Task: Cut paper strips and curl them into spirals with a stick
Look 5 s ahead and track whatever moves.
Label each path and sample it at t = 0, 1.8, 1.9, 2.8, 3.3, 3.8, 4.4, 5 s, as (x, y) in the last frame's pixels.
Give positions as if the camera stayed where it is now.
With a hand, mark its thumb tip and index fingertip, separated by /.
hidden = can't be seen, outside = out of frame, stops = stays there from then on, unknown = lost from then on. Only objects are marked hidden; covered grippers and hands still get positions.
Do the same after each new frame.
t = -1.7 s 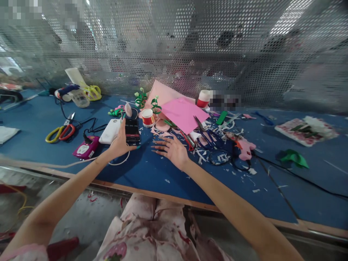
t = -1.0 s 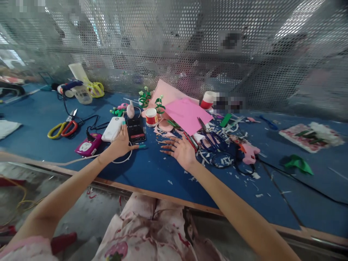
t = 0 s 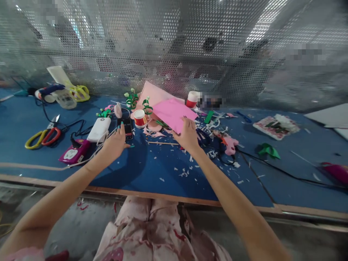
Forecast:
bright pink paper sheet: (174, 113) (174, 113) (174, 113) (172, 111) (168, 112) (167, 108) (169, 116) (172, 111)
right hand: (174, 131)/(179, 119) (182, 130)/(174, 121) (182, 129)/(175, 120) (175, 130)/(171, 125) (170, 133)/(178, 126) (185, 120)/(172, 122) (171, 128)/(169, 129) (172, 127)/(169, 125)

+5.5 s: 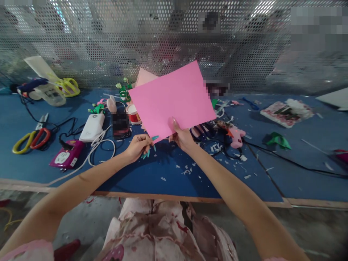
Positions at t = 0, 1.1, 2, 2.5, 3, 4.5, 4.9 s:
bright pink paper sheet: (173, 100) (175, 101) (178, 101) (172, 102) (172, 102) (173, 102) (188, 88)
left hand: (155, 140)/(151, 145) (155, 137)/(150, 142) (147, 136)/(147, 144) (156, 136)/(153, 139) (156, 136)/(151, 143) (155, 134)/(153, 136) (155, 134)/(150, 139)
right hand: (173, 121)/(168, 120) (174, 120)/(170, 120) (177, 118)/(173, 118) (172, 120)/(168, 119) (172, 120)/(169, 120) (170, 121)/(168, 119) (184, 112)/(181, 109)

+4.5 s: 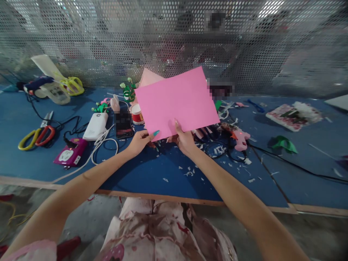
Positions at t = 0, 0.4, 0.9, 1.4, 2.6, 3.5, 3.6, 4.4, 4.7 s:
bright pink paper sheet: (177, 103) (193, 89) (178, 145) (168, 147) (161, 160) stops
white paper piece: hidden hidden (179, 103) (179, 103) (179, 103) (179, 100) (178, 99) (173, 82) (177, 108)
left hand: (158, 135)/(156, 136) (158, 134)/(153, 139) (145, 125)/(142, 125) (147, 135)/(155, 130) (168, 162)/(176, 142) (168, 157)/(172, 143) (169, 157)/(172, 143) (164, 148)/(167, 137) (159, 125)/(157, 115)
right hand: (174, 122)/(171, 120) (188, 113)/(185, 110) (200, 139)/(189, 130) (191, 144)/(174, 135) (188, 117)/(187, 116) (174, 117)/(181, 108) (175, 114)/(180, 108) (183, 106)/(180, 95) (184, 126)/(181, 116)

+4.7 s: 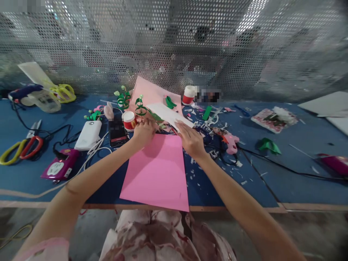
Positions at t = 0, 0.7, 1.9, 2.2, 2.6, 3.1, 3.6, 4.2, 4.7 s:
white paper piece: (170, 116) (174, 111) (168, 92) (174, 95) (171, 101) (172, 105) stops
left hand: (153, 131)/(151, 122) (150, 127)/(154, 125) (150, 126)/(153, 124) (154, 128)/(157, 124) (156, 129)/(154, 125) (163, 135)/(160, 129) (166, 140)/(160, 133) (171, 151)/(160, 137) (167, 148)/(160, 136)
right hand: (178, 133)/(174, 123) (186, 130)/(182, 121) (181, 100)/(178, 97) (185, 101)/(184, 99) (174, 109)/(173, 105) (162, 122)/(159, 115) (162, 123)/(160, 118) (165, 120)/(164, 118) (166, 119)/(165, 117)

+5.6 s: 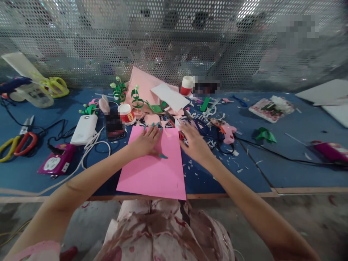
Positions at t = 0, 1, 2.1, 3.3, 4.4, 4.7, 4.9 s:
bright pink paper sheet: (153, 161) (153, 161) (151, 159) (150, 159) (156, 143) (159, 151) (176, 133)
dark blue scissors: (199, 127) (207, 121) (208, 125) (207, 129) (207, 129) (207, 129) hidden
left hand: (161, 155)/(161, 131) (163, 152)/(162, 129) (185, 154)/(188, 135) (177, 184)/(178, 149) (159, 166)/(177, 150) (169, 184)/(179, 162) (146, 158)/(145, 132)
right hand: (178, 139)/(177, 125) (205, 118)/(201, 122) (203, 120)/(200, 125) (176, 134)/(171, 125) (186, 125)/(183, 126) (175, 135)/(172, 132) (187, 124)/(184, 124)

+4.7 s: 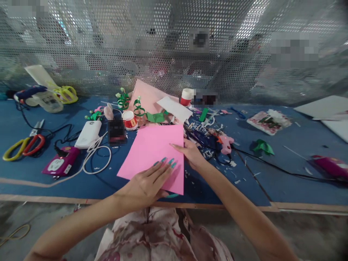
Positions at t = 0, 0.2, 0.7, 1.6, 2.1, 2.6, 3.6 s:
bright pink paper sheet: (156, 156) (172, 140) (171, 118) (91, 57) (87, 70) (88, 60) (135, 90)
dark blue scissors: (202, 138) hidden hidden (191, 130) (193, 131) (197, 137) (194, 135)
left hand: (165, 190)/(175, 168) (143, 163)/(144, 138) (141, 125)/(148, 131) (119, 117)/(112, 109) (109, 116)/(102, 107) (113, 119)/(105, 110) (122, 118)/(114, 108)
right hand: (173, 142)/(171, 139) (184, 133)/(182, 133) (184, 119)/(184, 117) (183, 130)/(187, 130) (184, 128)/(188, 126) (169, 143)/(173, 149) (192, 137)/(196, 135)

